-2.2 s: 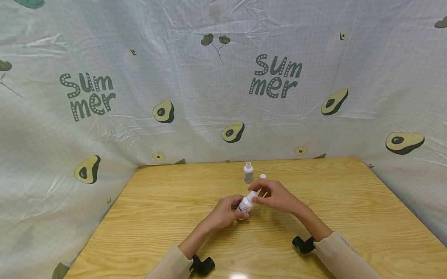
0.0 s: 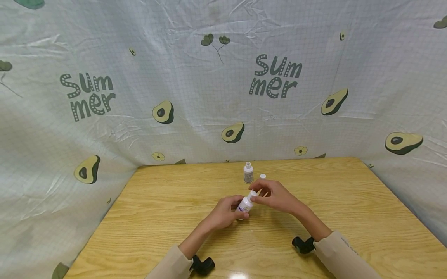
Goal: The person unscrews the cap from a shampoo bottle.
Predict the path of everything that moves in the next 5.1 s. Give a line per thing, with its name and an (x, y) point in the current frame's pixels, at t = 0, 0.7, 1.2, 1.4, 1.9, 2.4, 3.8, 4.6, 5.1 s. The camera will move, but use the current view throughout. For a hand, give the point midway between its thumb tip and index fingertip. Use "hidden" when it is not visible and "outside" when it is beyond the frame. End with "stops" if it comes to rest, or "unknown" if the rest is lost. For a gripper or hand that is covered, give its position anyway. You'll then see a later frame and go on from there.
small white shampoo bottle: (244, 207) (244, 207) (245, 207) (244, 207) (244, 207) (244, 206) (213, 180) (210, 176) (210, 176)
white bottle cap: (252, 195) (253, 195) (252, 195) (252, 195) (253, 197) (259, 188) (267, 183) (261, 186) (240, 180)
left hand: (247, 209) (247, 209) (247, 209) (247, 209) (247, 209) (246, 209) (213, 179) (210, 175) (209, 176)
right hand: (247, 195) (247, 195) (247, 196) (248, 195) (249, 197) (255, 188) (263, 183) (257, 185) (235, 180)

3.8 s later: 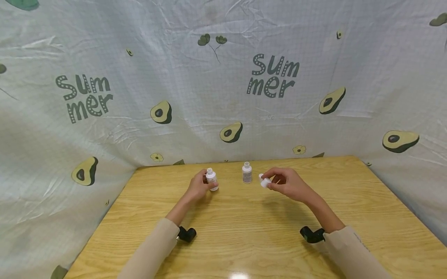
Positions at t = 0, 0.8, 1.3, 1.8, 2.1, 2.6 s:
white bottle cap: (265, 183) (259, 185) (238, 180) (226, 177) stops
right hand: (261, 182) (255, 184) (234, 180) (222, 177) stops

